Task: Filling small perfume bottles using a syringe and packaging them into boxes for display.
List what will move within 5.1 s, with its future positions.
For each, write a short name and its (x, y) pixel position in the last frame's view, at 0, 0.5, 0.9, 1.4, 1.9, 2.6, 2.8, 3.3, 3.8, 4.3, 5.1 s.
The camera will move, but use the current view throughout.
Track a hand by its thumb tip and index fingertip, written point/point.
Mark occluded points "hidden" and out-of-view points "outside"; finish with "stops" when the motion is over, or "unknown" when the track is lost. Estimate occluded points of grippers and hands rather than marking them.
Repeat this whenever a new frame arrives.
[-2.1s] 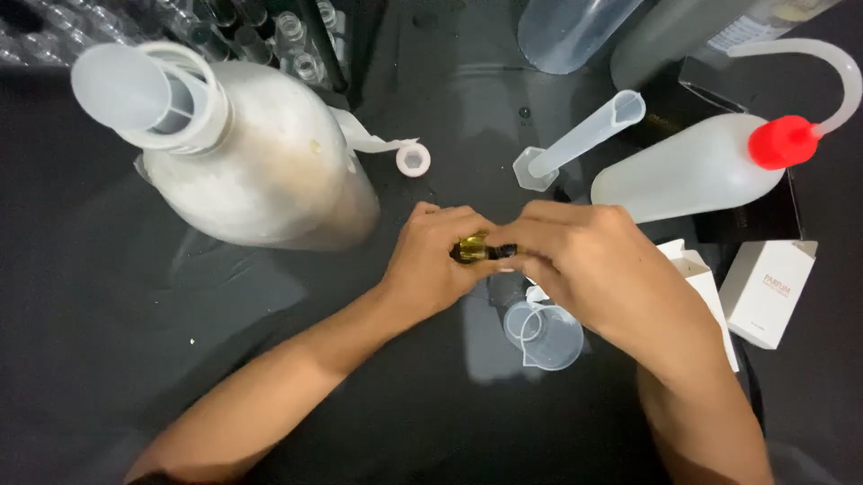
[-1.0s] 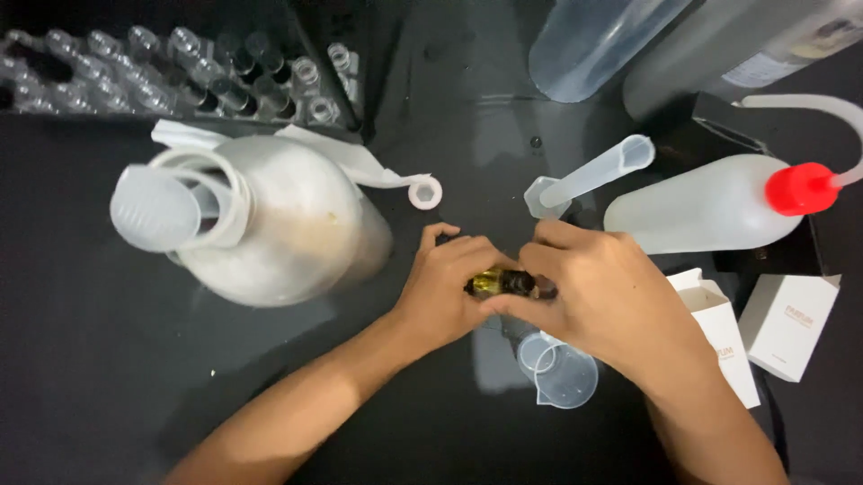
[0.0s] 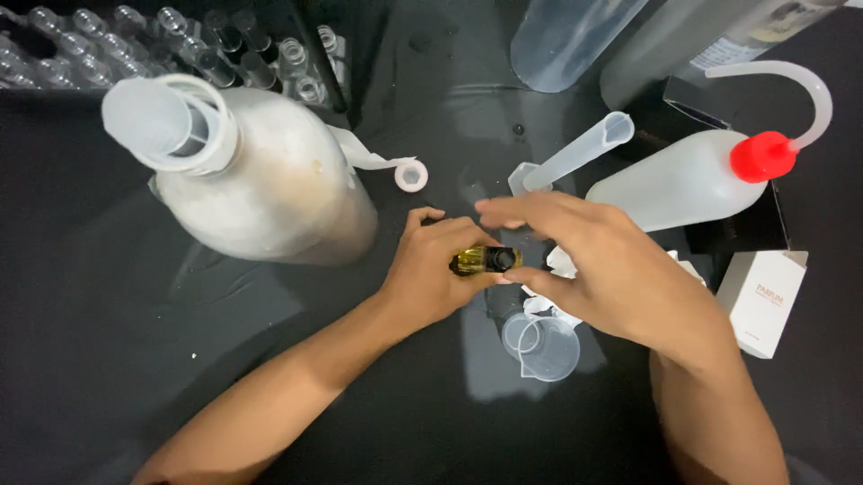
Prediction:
left hand: (504, 281)/(496, 249) (502, 276)/(481, 263) (509, 279)/(502, 224) (507, 265)/(510, 255) (505, 264)/(514, 256) (507, 267)/(513, 257) (500, 267)/(513, 259) (502, 264)/(511, 257) (496, 263)/(513, 260) (484, 264)/(513, 262) (497, 263)/(505, 251)
right hand: (506, 287)/(480, 213) (499, 281)/(479, 258) (489, 281)/(510, 262) (493, 290)/(501, 243) (506, 281)/(503, 244) (503, 277)/(495, 255) (501, 275)/(493, 262) (503, 278)/(495, 248) (509, 269)/(535, 268) (519, 272)/(533, 265) (503, 279)/(503, 264)

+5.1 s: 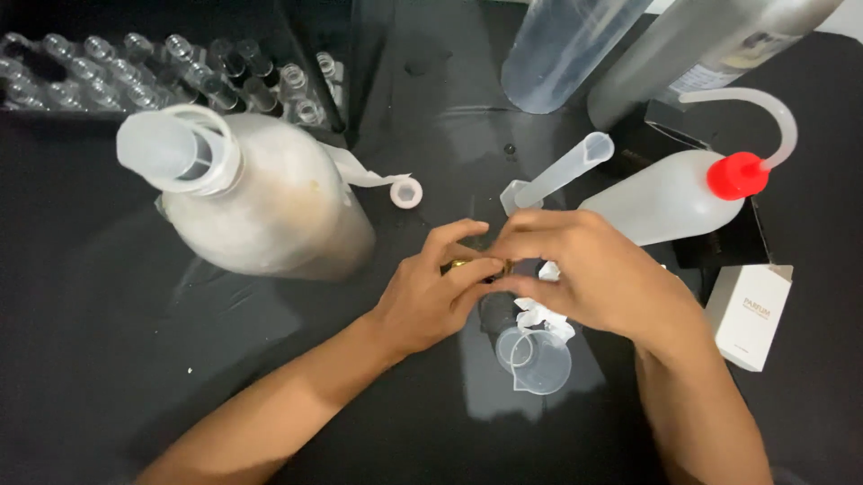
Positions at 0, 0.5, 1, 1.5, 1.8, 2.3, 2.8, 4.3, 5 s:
small glass perfume bottle with yellow liquid: (461, 268) (455, 270) (473, 272) (453, 268) (455, 265) (450, 284) (468, 264) stops
black perfume cap: hidden hidden hidden hidden hidden (555, 216) hidden hidden (503, 255)
crumpled white tissue: (545, 310) (545, 310) (545, 310) (483, 281) (481, 265) (479, 287) (558, 296) stops
left hand: (488, 276)/(495, 265) (487, 277)/(462, 242) (498, 276)/(480, 254) (480, 278)/(462, 272) (478, 266)/(462, 266) (471, 275)/(469, 273) (497, 281)/(472, 257) (490, 275)/(476, 227) (493, 283)/(477, 233)
right hand: (492, 291)/(492, 277) (484, 268)/(489, 258) (565, 311)/(556, 244) (496, 276)/(494, 261) (484, 271)/(480, 260) (480, 264)/(484, 267) (543, 271)/(547, 221) (574, 237)/(556, 211) (529, 263)/(499, 247)

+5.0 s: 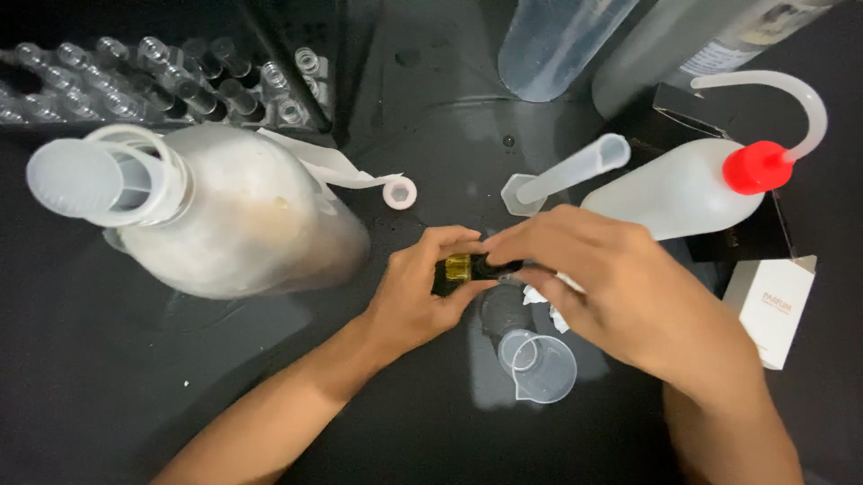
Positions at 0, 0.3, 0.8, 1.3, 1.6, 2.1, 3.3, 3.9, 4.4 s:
small glass perfume bottle with yellow liquid: (460, 268) (456, 268) (454, 267) (450, 273) (447, 277) (455, 282) (491, 289) (491, 289) hidden
black perfume cap: (496, 265) (489, 275) (485, 262) (482, 268) (478, 270) (485, 283) (497, 275) hidden hidden
white PARFUM box: (706, 346) (706, 346) (706, 346) (706, 346) (706, 346) (706, 346) (725, 364) (452, 254) (467, 228)
left hand: (491, 288)/(473, 236) (490, 288)/(471, 236) (484, 280)/(474, 238) (493, 286)/(480, 251) (492, 289)/(482, 257) (492, 290)/(482, 262) (516, 406)/(475, 287) (547, 295)/(565, 198) (527, 305)/(536, 276)
right hand: (525, 273)/(492, 256) (508, 282)/(472, 268) (514, 277)/(481, 283) (497, 288)/(474, 282) (493, 296)/(476, 285) (497, 317)/(476, 275) (666, 362)/(736, 322) (524, 382)/(541, 275) (489, 272)/(499, 273)

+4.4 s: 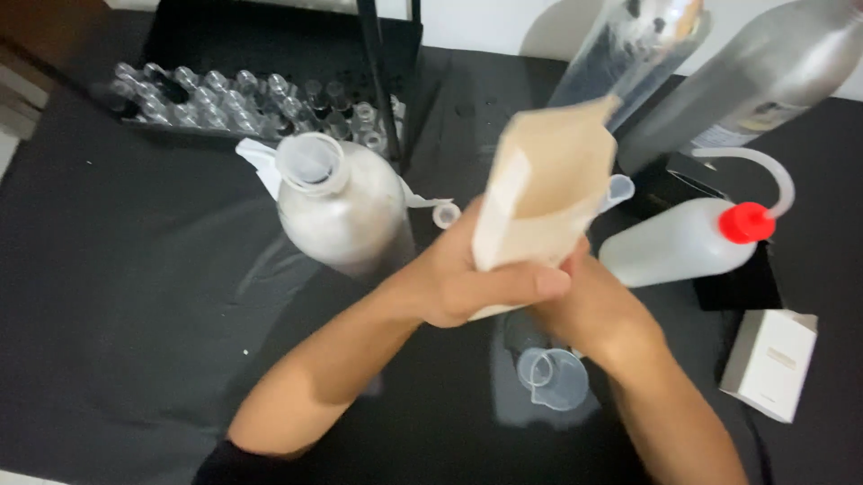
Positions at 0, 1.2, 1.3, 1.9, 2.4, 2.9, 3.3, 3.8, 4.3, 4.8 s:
small glass perfume bottle with yellow liquid: hidden (669, 289) (660, 282) (591, 239) hidden hidden hidden hidden hidden hidden
black perfume cap: hidden (781, 315) (769, 294) (629, 215) (565, 212) (555, 235) (561, 263) (564, 264) (579, 295) (588, 318)
white PARFUM box: (537, 216) (589, 275) (586, 274) (572, 276) (558, 260) (551, 281) (555, 292) (555, 296) (564, 312) (567, 323)
left hand: (564, 278)/(569, 267) (574, 252)/(619, 283) (573, 251)/(625, 281) (540, 209)/(605, 306) (522, 192)/(609, 217) (531, 229)/(609, 234) (542, 261)/(610, 280) (522, 229)/(611, 292) (544, 255)/(656, 262) (563, 299)/(625, 320)
right hand: (521, 292)/(530, 292) (713, 323)/(762, 285) (704, 322)/(766, 270) (618, 255)/(661, 200) (588, 236)/(651, 171) (569, 255)/(594, 223) (641, 232)/(685, 178) (610, 244)/(618, 235) (593, 262)/(622, 256) (586, 284)/(591, 266)

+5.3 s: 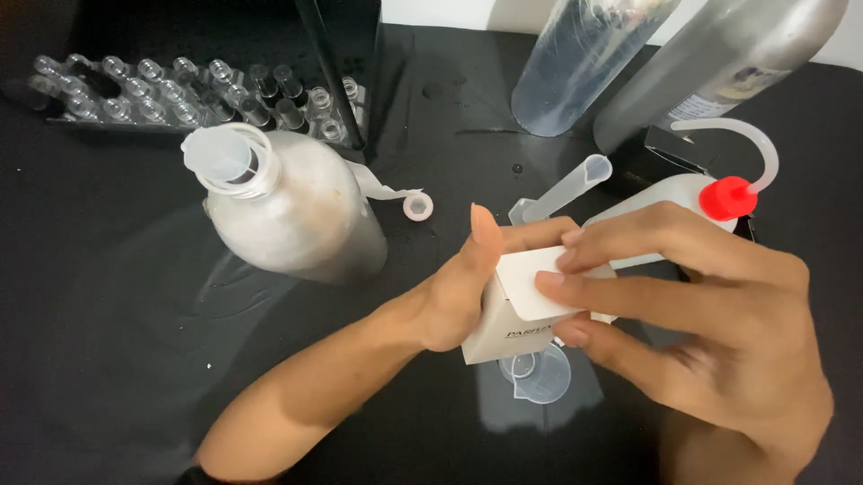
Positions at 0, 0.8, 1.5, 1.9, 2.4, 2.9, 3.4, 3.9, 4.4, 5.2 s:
crumpled white tissue: (605, 314) (605, 314) (605, 314) (605, 314) (605, 314) (605, 314) (576, 299) (606, 348) (458, 275) (481, 220)
white PARFUM box: (531, 309) (529, 308) (530, 319) (525, 316) (519, 301) (494, 242) (505, 264) (481, 276) (473, 329) (488, 305)
left hand: (478, 210)/(584, 287) (472, 218)/(572, 294) (489, 231)/(580, 310) (513, 238)/(573, 310) (502, 210)/(564, 288) (512, 226)/(515, 182) (448, 144)/(539, 179) (419, 153)/(498, 188) (458, 207)/(523, 231) (470, 196)/(535, 200)
right hand: (565, 322)/(557, 292) (577, 280)/(577, 282) (569, 302)/(586, 295) (540, 297)/(552, 299) (535, 327)/(531, 286) (657, 331)/(668, 263) (556, 347)/(544, 321) (579, 363)/(584, 356) (498, 267)/(494, 277) (541, 256)/(506, 256)

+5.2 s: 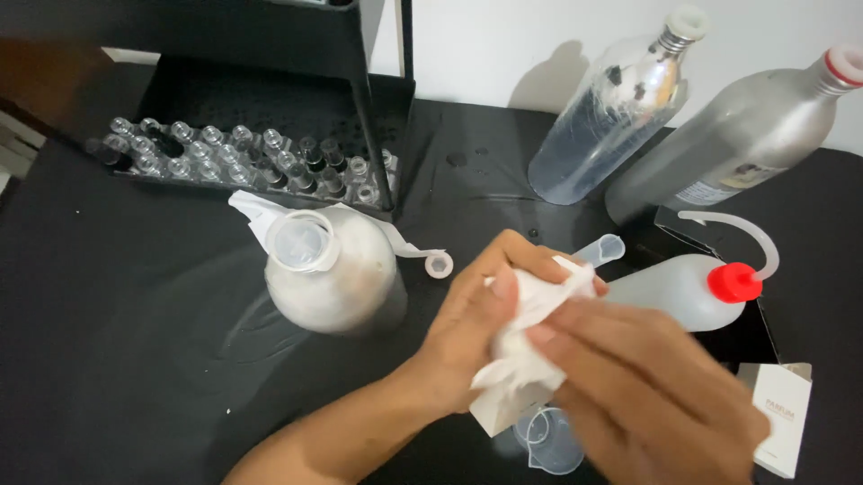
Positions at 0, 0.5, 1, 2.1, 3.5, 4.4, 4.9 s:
crumpled white tissue: (530, 330) (529, 328) (480, 370) (531, 331) (552, 342) (572, 328) (619, 329)
white PARFUM box: (516, 380) (520, 385) (502, 306) (491, 313) (509, 303) (523, 307) (527, 318)
left hand: (505, 283)/(559, 284) (512, 282)/(550, 306) (465, 225)/(513, 264) (464, 217)/(509, 236) (452, 230)/(496, 219) (474, 242)/(502, 237) (452, 281)/(504, 216)
right hand: (566, 339)/(535, 338) (576, 336)/(536, 331) (510, 434)/(465, 386) (540, 348)/(508, 328) (562, 349)/(526, 332) (520, 330)/(558, 278) (567, 304)/(589, 281)

